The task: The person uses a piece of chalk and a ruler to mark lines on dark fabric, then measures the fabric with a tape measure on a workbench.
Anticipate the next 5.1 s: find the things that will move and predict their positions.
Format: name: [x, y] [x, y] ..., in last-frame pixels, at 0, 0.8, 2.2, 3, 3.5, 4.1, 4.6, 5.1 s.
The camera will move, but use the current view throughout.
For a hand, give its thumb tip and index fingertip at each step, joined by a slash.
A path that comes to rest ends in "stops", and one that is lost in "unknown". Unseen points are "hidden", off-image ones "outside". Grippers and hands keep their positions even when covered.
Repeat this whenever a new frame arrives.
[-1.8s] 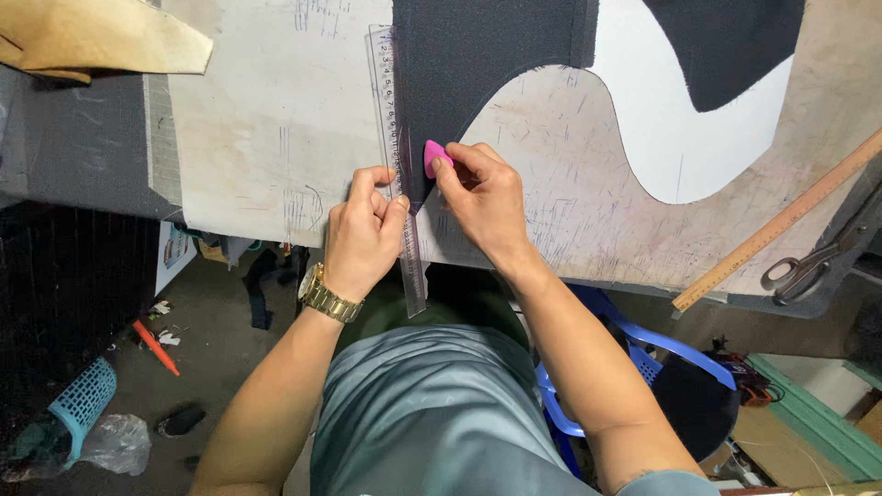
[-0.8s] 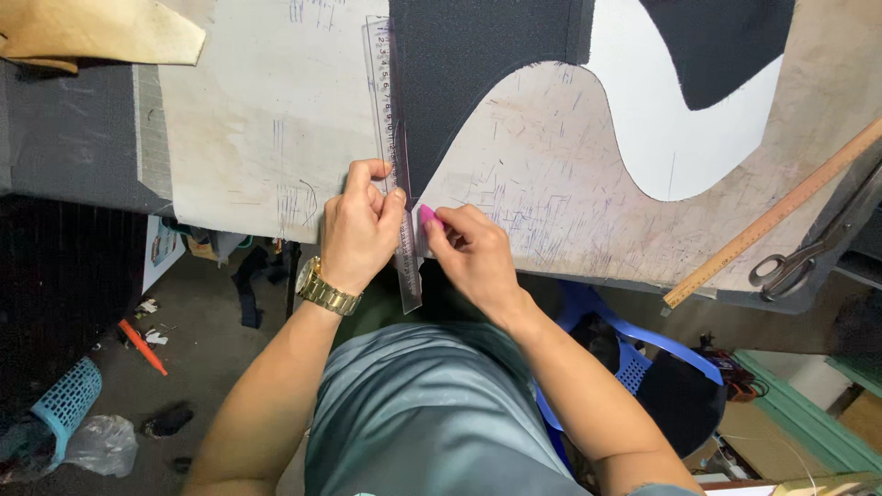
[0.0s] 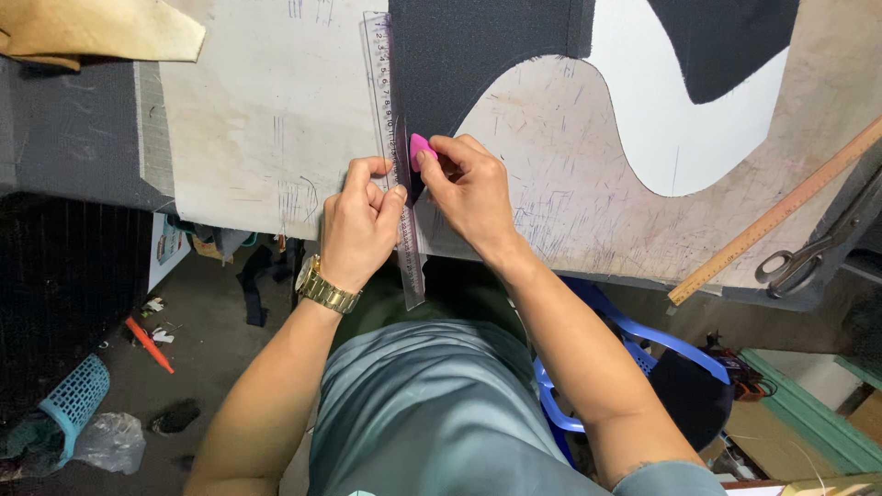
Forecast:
clear plastic ruler: [393, 161] [308, 131] hidden hidden [320, 43] stops
pink triangular tailor's chalk: [419, 149] [493, 229] [509, 217] [505, 234] stops
dark fabric piece with white panel: [579, 39] [579, 39] outside [709, 4] outside outside outside outside
left hand: [392, 191]/[387, 171] [313, 165]/[303, 136] outside outside [800, 18]/[837, 3] [744, 48]/[789, 24] [728, 82]/[777, 71] [731, 87]/[781, 81]
right hand: [424, 154]/[425, 145] [497, 243]/[498, 236] [596, 196]/[594, 206] [755, 152]/[746, 150] [752, 149]/[754, 154] [754, 151]/[760, 155] [772, 149]/[778, 160] [791, 157]/[790, 158]

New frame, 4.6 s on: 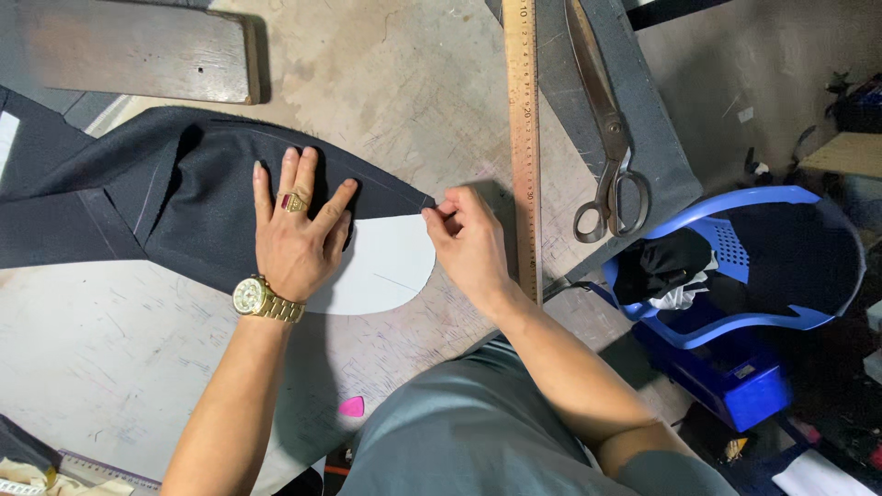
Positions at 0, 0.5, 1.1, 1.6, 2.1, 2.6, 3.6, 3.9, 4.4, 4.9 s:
clear plastic ruler: [113, 475] [113, 475] [113, 475] [113, 475] [113, 475] [113, 475] [113, 475] [113, 475] [164, 466] outside
pink triangular tailor's chalk: [353, 406] [353, 406] [353, 406] [353, 406] [353, 406] [353, 406] [353, 406] [353, 406] [372, 328] [403, 203]
dark fabric piece with white panel: [234, 193] [239, 197] [240, 197] [234, 195] [217, 211] [207, 217] [203, 222] [196, 229] [185, 310] [185, 310]
brown rectangular weight block: [138, 50] [138, 50] [138, 50] [138, 50] [138, 50] [140, 63] [426, 107] [421, 80] stops
left hand: [346, 211]/[356, 181] [347, 219]/[361, 192] [352, 215]/[364, 188] [351, 216]/[361, 189] [342, 222]/[351, 196] [344, 228]/[353, 201] [350, 209]/[338, 204] [177, 346]/[187, 347] [217, 484]/outside outside
right hand: [430, 211]/[445, 209] [415, 248]/[415, 248] [417, 244]/[417, 244] [447, 222]/[440, 222] [197, 138]/[178, 80] [164, 115]/[133, 64] [416, 160]/[432, 116] [378, 204]/[384, 206] [358, 402]/[360, 413] [400, 226]/[391, 216]

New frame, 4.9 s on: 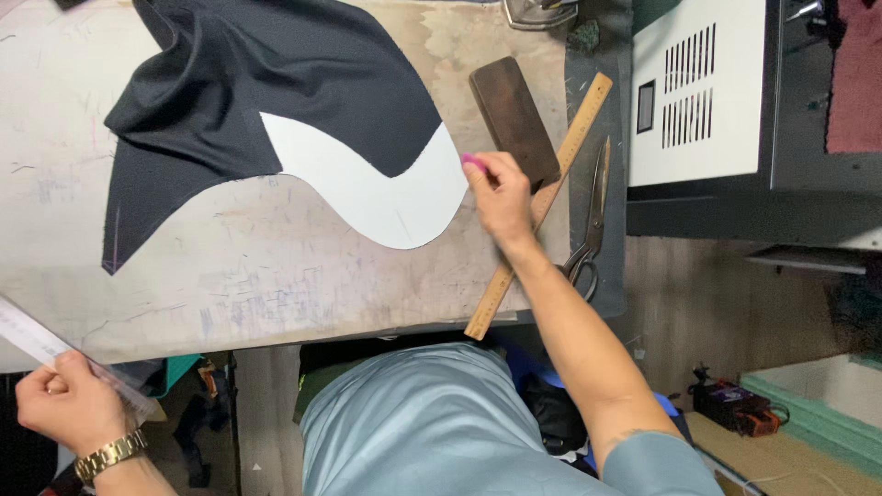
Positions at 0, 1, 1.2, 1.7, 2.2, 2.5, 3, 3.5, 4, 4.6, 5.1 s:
clear plastic ruler: [58, 351] [433, 164] [432, 164] [430, 161] [28, 247] outside stops
pink triangular tailor's chalk: [471, 161] [461, 172] [457, 171] [474, 215] [489, 198] stops
dark fabric piece with white panel: [262, 103] [262, 103] [262, 103] [262, 103] [262, 103] [250, 101] [223, 118] [233, 106] [223, 111] [229, 102] [224, 111]
left hand: [89, 355]/[83, 361] [450, 201]/[440, 191] [450, 201]/[439, 191] [448, 201]/[438, 191] [41, 289]/[18, 264] [132, 246]/[107, 215] [135, 188]/[145, 169] [157, 194]/[142, 156] [151, 248]/[126, 208] [159, 214]/[140, 171] [81, 275]/[64, 245]
right hand: [460, 172]/[457, 165] [465, 175]/[463, 170] [460, 173]/[461, 173] [480, 211]/[474, 209] [486, 202]/[489, 188] [392, 200]/[399, 180] [321, 147]/[329, 116] [296, 120]/[305, 85] [377, 202]/[387, 176] [363, 207]/[373, 181] [362, 209]/[366, 190]

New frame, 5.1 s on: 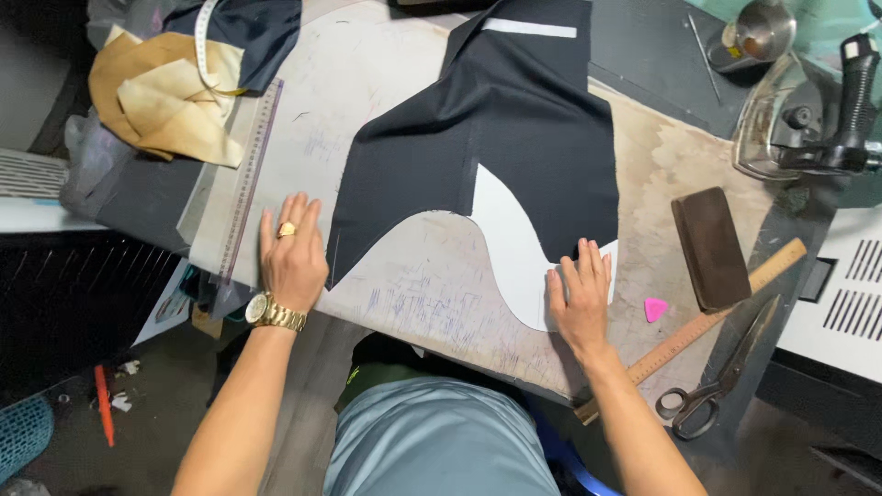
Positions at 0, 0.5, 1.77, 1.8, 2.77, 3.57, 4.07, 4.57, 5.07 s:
yellow and white tape measure: [201, 48] [201, 48] [201, 48] [201, 48] hidden [262, 403] [236, 379] [307, 252] [355, 274]
left hand: [322, 231]/[324, 204] [333, 261]/[327, 234] [202, 157]/[208, 148] [206, 138]/[211, 126] unknown
right hand: [547, 271]/[557, 256] [572, 280]/[574, 269] [462, 283]/[462, 268] [442, 278]/[441, 263] [306, 351]/[303, 340] outside/[385, 439] outside/[323, 489] [318, 366]/[321, 375] [397, 349]/[394, 360]

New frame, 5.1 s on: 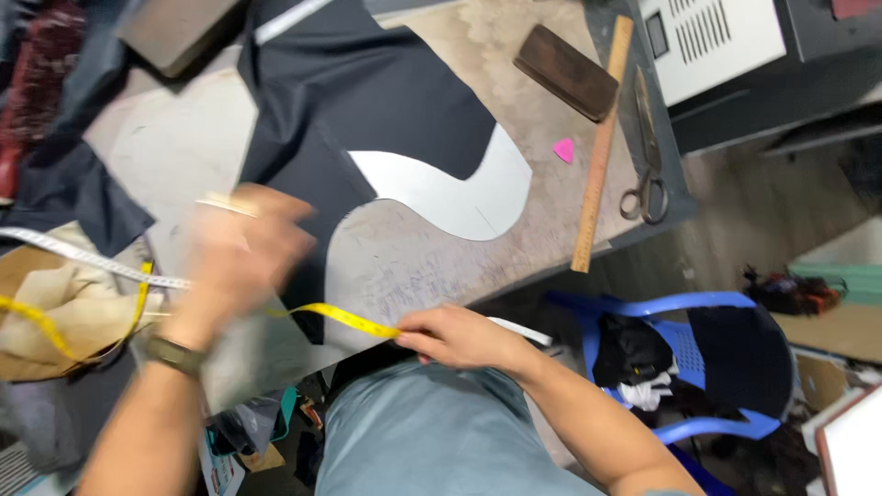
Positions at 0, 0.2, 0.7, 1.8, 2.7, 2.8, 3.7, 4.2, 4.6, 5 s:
yellow and white tape measure: [324, 311] [400, 267] [411, 244] [444, 250] [447, 243] [448, 242] [447, 248] [450, 256] stops
left hand: [264, 240]/[264, 228] [359, 270]/[345, 278] [495, 247]/[494, 250] [532, 185]/[532, 187] [531, 182]/[532, 185] [530, 181]/[532, 185] [530, 187]/[529, 189] [520, 215]/[520, 216] stops
right hand: [404, 337]/[410, 347] [468, 301]/[460, 305] [545, 240]/[536, 246] [538, 178]/[538, 179] [536, 175]/[538, 177] [536, 175]/[537, 177] [535, 180]/[538, 184] [535, 181]/[540, 184] [535, 181]/[540, 184] [525, 207]/[528, 211]

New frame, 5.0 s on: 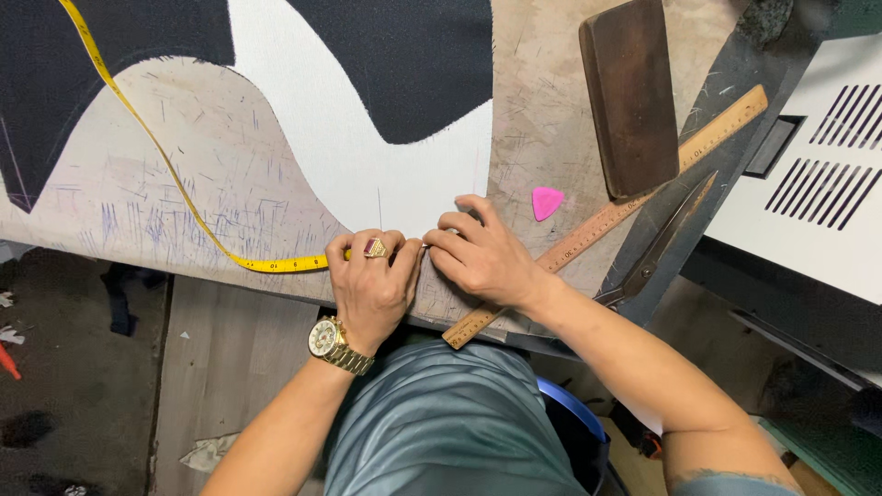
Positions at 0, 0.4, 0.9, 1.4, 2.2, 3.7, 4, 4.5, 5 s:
yellow and white tape measure: [227, 254] [220, 243] [204, 209] [202, 197] [183, 161] [128, 119] [102, 108] [98, 92] [90, 81]
left hand: [420, 242]/[416, 246] [396, 254]/[395, 252] [376, 247]/[383, 248] [381, 249]/[383, 249] [351, 251]/[355, 244] [344, 240]/[349, 238] [308, 224]/[316, 219] [309, 204]/[313, 205] [306, 204]/[310, 203]
right hand: [429, 247]/[434, 251] [429, 247]/[435, 251] [428, 247]/[437, 251] [425, 248]/[433, 253] [393, 253]/[400, 260] [369, 248]/[365, 255] [368, 248]/[365, 258] [367, 247]/[366, 262] [352, 238]/[343, 250]

